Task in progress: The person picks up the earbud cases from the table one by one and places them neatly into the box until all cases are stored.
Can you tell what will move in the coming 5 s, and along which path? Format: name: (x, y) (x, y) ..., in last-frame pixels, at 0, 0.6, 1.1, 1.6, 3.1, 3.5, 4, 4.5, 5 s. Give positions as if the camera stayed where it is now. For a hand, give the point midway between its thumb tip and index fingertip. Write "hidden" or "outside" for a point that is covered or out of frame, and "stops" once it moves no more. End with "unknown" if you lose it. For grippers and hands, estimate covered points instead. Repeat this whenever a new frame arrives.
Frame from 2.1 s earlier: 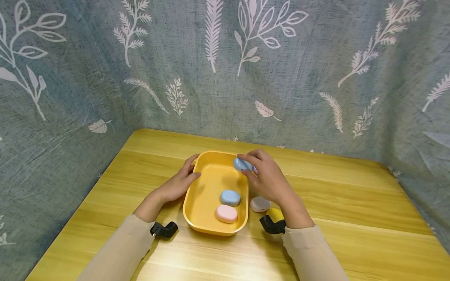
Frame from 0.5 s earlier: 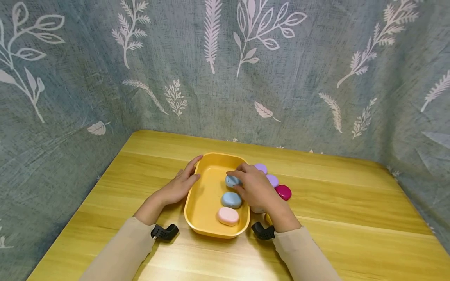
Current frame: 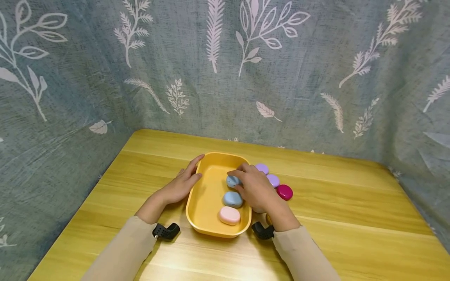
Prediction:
right hand: (236, 179) (236, 181) (237, 183) (238, 181) (244, 176) (249, 177) (255, 182) (261, 192) (262, 202)

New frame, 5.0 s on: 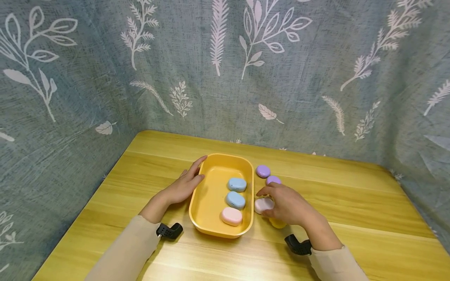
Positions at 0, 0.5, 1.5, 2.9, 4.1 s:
white oval earbud case: (264, 205) (264, 206) (266, 199) (259, 188) (232, 192)
right hand: (264, 203) (263, 204) (266, 197) (260, 187) (234, 192)

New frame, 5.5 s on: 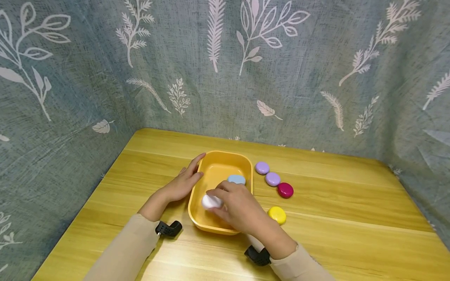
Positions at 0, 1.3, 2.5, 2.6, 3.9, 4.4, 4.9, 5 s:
white oval earbud case: (212, 201) (207, 207) stops
right hand: (215, 200) (209, 205) (207, 206) (207, 206) (210, 201) (223, 198) (237, 194) (239, 194)

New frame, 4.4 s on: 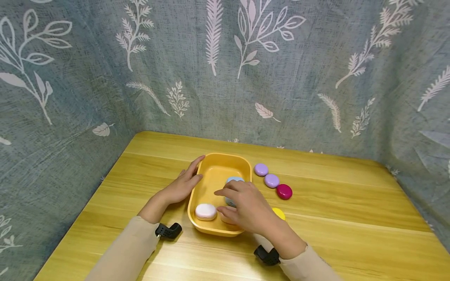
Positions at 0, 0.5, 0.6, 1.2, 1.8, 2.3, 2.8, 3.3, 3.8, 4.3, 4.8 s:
round yellow earbud case: (276, 216) (276, 216) (276, 216) (276, 216) (276, 216) (276, 216) (275, 215) (275, 216) (275, 213) (272, 206) (268, 200)
right hand: (222, 200) (236, 196) (238, 195) (256, 194) (268, 202) (271, 212) (273, 218) (274, 217) (273, 214) (271, 205) (267, 199)

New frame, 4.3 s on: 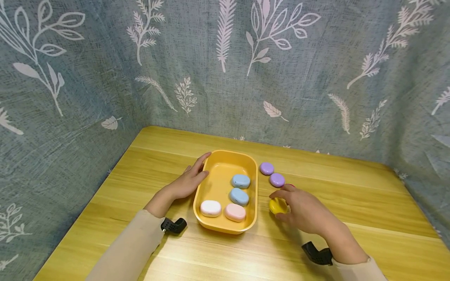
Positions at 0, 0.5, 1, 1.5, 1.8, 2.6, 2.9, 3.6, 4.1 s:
round yellow earbud case: (278, 206) (275, 199) (270, 192) (261, 188) (254, 187) (238, 188) (233, 188) (226, 190) (221, 191)
right hand: (277, 205) (274, 198) (268, 191) (260, 188) (254, 187) (239, 188) (233, 188) (227, 190) (223, 190)

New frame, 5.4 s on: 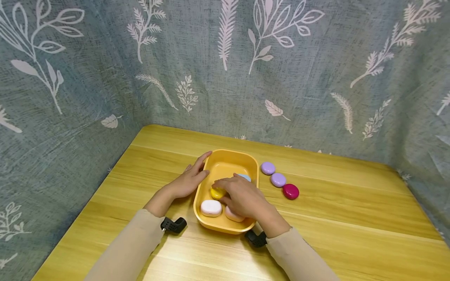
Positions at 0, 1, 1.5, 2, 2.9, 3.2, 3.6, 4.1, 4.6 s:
right hand: (222, 191) (223, 188) (230, 185) (238, 181) (262, 168) (270, 167) (274, 169) (276, 172) (277, 176)

